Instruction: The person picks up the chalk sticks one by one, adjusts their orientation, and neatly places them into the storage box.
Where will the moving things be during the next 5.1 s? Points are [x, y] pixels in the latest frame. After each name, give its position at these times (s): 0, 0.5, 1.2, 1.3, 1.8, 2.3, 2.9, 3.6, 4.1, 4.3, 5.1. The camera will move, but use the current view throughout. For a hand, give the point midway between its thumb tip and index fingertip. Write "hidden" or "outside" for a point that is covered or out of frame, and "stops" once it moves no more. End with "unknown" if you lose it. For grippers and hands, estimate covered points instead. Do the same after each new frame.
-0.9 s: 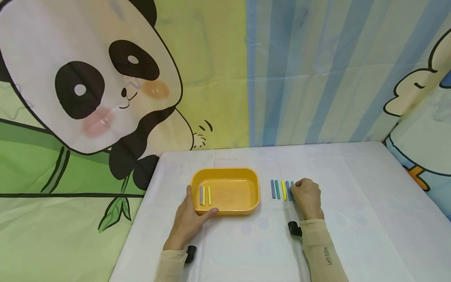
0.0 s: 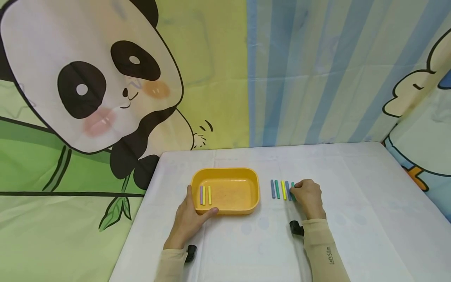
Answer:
green chalk stick: [293, 190] [291, 188] [284, 185] [282, 183] [271, 181] [262, 181] [254, 180] [245, 179] [237, 178] [234, 180] [226, 183]
right hand: [293, 190] [291, 187] [282, 182] [281, 180] [270, 179] [261, 178] [253, 178] [244, 176] [235, 176] [233, 179] [224, 183]

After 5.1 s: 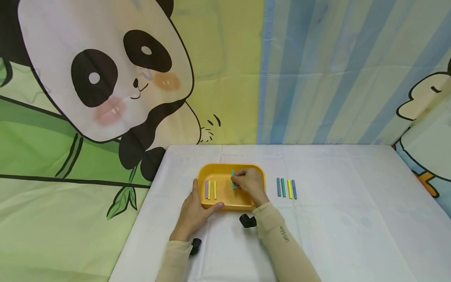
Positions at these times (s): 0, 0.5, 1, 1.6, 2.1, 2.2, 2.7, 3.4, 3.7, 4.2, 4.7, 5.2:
green chalk stick: [233, 179] [228, 182] [224, 182] [221, 187] [220, 188] stops
right hand: [231, 179] [225, 181] [221, 181] [219, 187] [218, 188] [218, 189] [220, 185] [226, 175] [231, 172] [238, 171] [250, 169] [271, 170]

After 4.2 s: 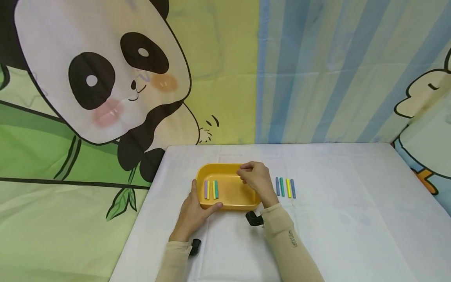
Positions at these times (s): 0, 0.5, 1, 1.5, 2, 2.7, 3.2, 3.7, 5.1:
blue chalk stick: [292, 188] [292, 188] [292, 188] [292, 188] [292, 188] [292, 188] [294, 187] [294, 187] [273, 173]
right hand: [236, 171] [248, 169] [269, 170] [282, 175] [290, 178] [295, 186] [294, 187] [294, 186] [274, 170]

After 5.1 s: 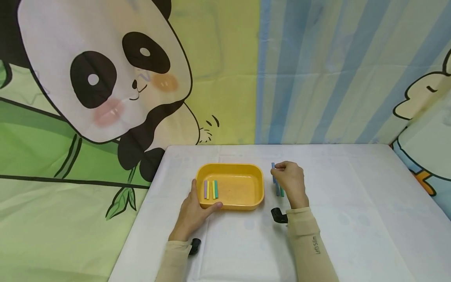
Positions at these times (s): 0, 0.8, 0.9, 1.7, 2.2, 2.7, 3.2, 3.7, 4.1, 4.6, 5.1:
blue chalk stick: [273, 173] [254, 173] [251, 174] [240, 178] [234, 180] [229, 183] [224, 186] [222, 187] stops
right hand: [274, 170] [253, 171] [250, 172] [237, 176] [232, 179] [227, 182] [222, 184] [219, 186] [218, 186] [218, 187] [223, 182]

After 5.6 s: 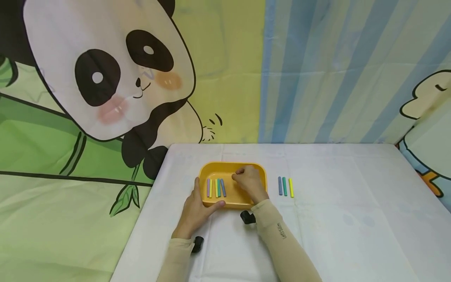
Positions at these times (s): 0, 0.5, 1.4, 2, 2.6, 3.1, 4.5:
right hand: [233, 177] [238, 172] [255, 167] [272, 169] [289, 178] [292, 185] [289, 180]

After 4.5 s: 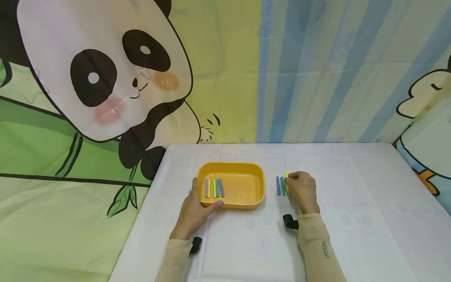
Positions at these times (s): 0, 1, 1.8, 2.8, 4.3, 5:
yellow chalk stick: [287, 182] [270, 171] [248, 172] [229, 182] [226, 187] [226, 187]
right hand: [287, 180] [269, 168] [245, 170] [228, 181] [225, 184] [233, 175]

